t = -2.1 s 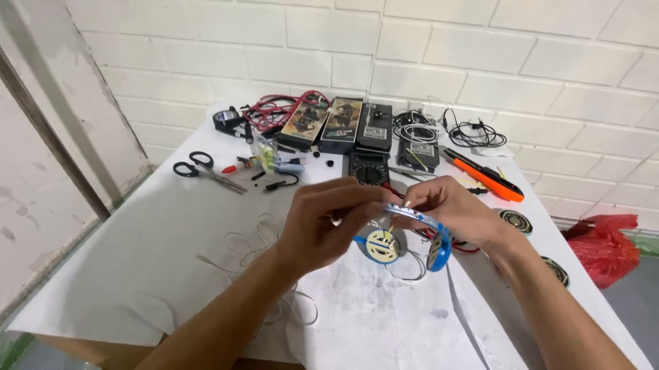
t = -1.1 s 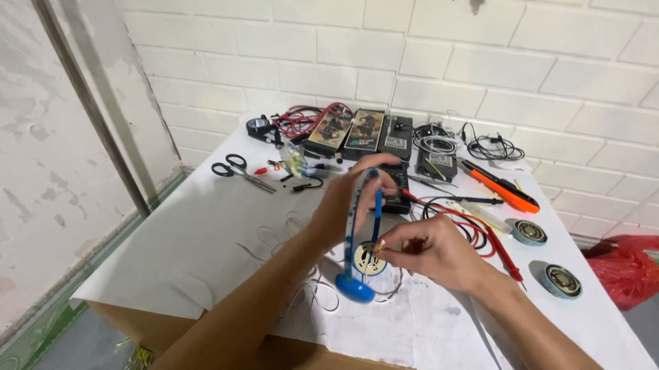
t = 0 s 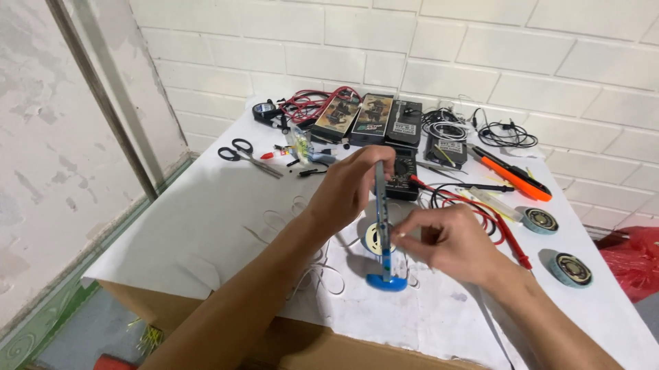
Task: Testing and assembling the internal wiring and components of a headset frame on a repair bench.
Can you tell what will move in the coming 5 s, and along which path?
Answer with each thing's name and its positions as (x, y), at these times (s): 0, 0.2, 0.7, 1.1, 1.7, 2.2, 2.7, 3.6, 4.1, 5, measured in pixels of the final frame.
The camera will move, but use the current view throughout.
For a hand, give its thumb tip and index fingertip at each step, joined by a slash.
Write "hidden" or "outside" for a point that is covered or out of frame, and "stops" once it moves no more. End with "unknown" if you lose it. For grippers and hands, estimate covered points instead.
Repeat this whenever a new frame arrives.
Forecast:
blue and grey headset frame: (383, 220) (382, 222) (387, 221) (385, 221) (391, 224) (395, 225) (386, 224) stops
yellow cotton swab: (397, 237) (397, 235) (397, 227) (394, 227) (383, 228) (386, 227) hidden hidden hidden hidden
right hand: (395, 246)/(391, 239) (394, 245)/(391, 240) (393, 236)/(391, 233) (391, 238)/(388, 236) (390, 243)/(383, 238) (385, 241)/(384, 237) (388, 237)/(383, 229) (388, 237)/(381, 228) (388, 233)/(380, 225) (385, 241)/(381, 232)

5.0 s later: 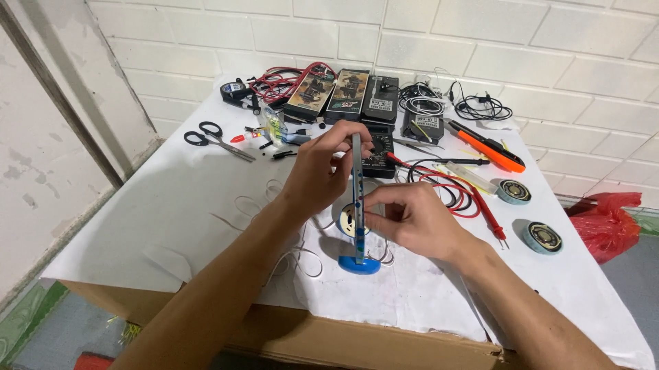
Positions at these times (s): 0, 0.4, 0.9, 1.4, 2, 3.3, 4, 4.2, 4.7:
right hand: (361, 221)/(355, 213) (362, 219)/(356, 212) (362, 221)/(353, 214) (360, 215)/(352, 207) (362, 219)/(355, 212) (366, 210)/(358, 202) (364, 215)/(359, 209) (366, 216)/(365, 209) (371, 208)/(372, 200)

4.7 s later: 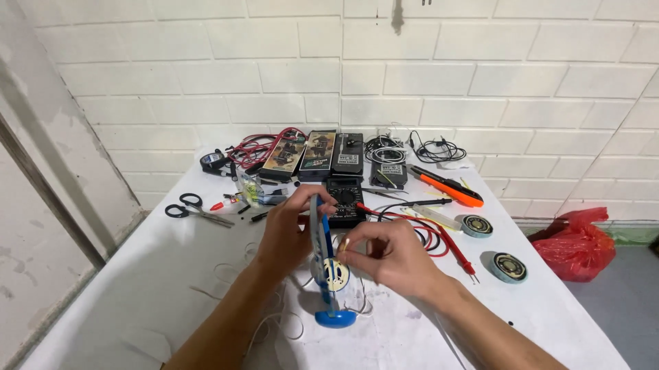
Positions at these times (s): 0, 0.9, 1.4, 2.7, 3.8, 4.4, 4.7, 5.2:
yellow cotton swab: (343, 247) (337, 262) (338, 255) (342, 242) (342, 245) (346, 241) (340, 247) (335, 260)
right hand: (340, 259)/(340, 251) (336, 272)/(334, 266) (336, 266)/(334, 262) (342, 250)/(333, 242) (345, 258)/(341, 252) (350, 249)/(343, 243) (339, 264)/(335, 257) (336, 272)/(329, 264)

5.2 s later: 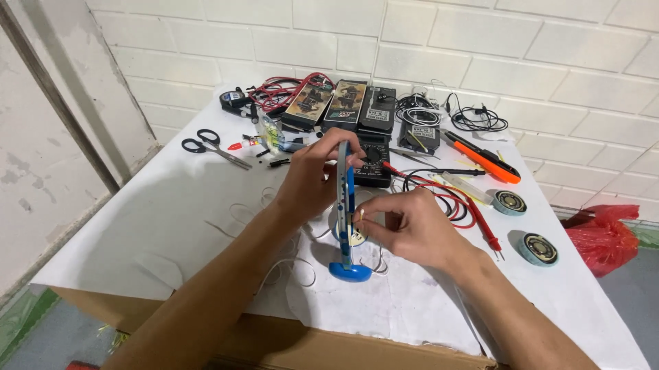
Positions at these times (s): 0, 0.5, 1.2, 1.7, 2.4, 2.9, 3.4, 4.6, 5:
yellow cotton swab: (359, 217) (361, 200) (362, 208) (359, 198) (361, 201) (363, 197) (369, 201) (370, 193) (380, 193)
right hand: (358, 229)/(352, 220) (361, 213)/(355, 203) (366, 226)/(361, 216) (360, 209)/(357, 202) (361, 216)/(355, 212) (361, 213)/(358, 207) (364, 218)/(358, 212) (363, 214)/(359, 203) (378, 202)/(374, 158)

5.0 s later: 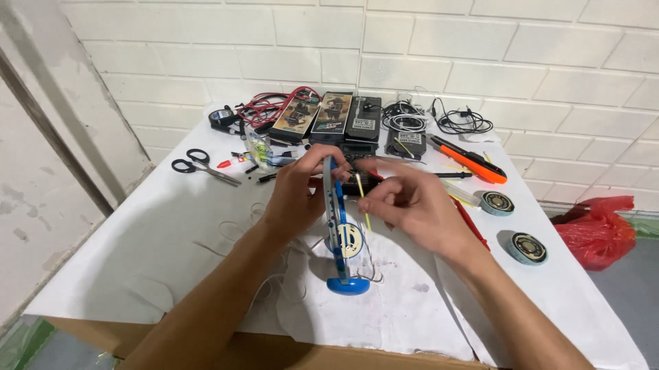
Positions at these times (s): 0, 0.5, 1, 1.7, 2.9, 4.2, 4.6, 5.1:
blue and grey headset frame: (335, 224) (341, 229) (361, 234) (361, 237) (363, 240) (356, 238) stops
yellow cotton swab: (364, 202) (386, 185) (373, 203) (355, 229) (358, 221) (352, 217) (350, 223) (348, 230)
left hand: (337, 169)/(345, 161) (340, 170)/(351, 154) (343, 170)/(359, 155) (343, 178)/(353, 167) (343, 176)/(356, 169) (340, 172)/(356, 160) (340, 174)/(358, 163) (334, 173)/(358, 169)
right hand: (362, 211)/(356, 168) (380, 196)/(374, 179) (361, 223)/(354, 210) (358, 234)/(350, 237) (357, 233)/(352, 236) (346, 227)/(345, 223) (343, 229)/(341, 227) (341, 245)/(337, 244)

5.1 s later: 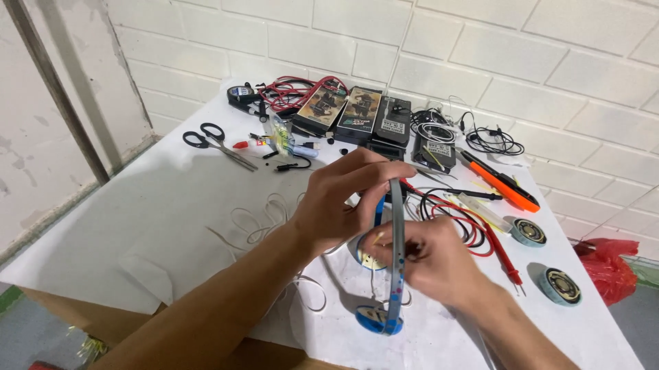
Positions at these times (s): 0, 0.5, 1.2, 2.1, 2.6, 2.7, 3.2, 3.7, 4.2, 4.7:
blue and grey headset frame: (395, 255) (401, 253) (395, 244) (393, 245) stops
yellow cotton swab: (377, 239) (388, 222) hidden hidden (398, 218) hidden hidden hidden hidden hidden
left hand: (379, 174)/(409, 174) (388, 177)/(413, 163) (383, 171)/(401, 157) (382, 175)/(401, 159) (382, 173)/(403, 162) (382, 173)/(404, 162) (381, 172)/(403, 166) (386, 174)/(408, 167) stops
right hand: (368, 255)/(363, 253) (376, 234)/(376, 234) (369, 233)/(370, 231) (384, 244)/(382, 241) (391, 236)/(385, 233) (376, 252)/(372, 248) (395, 246)/(371, 237) (383, 245)/(377, 240) (383, 238)/(376, 233) (379, 236)/(374, 233)

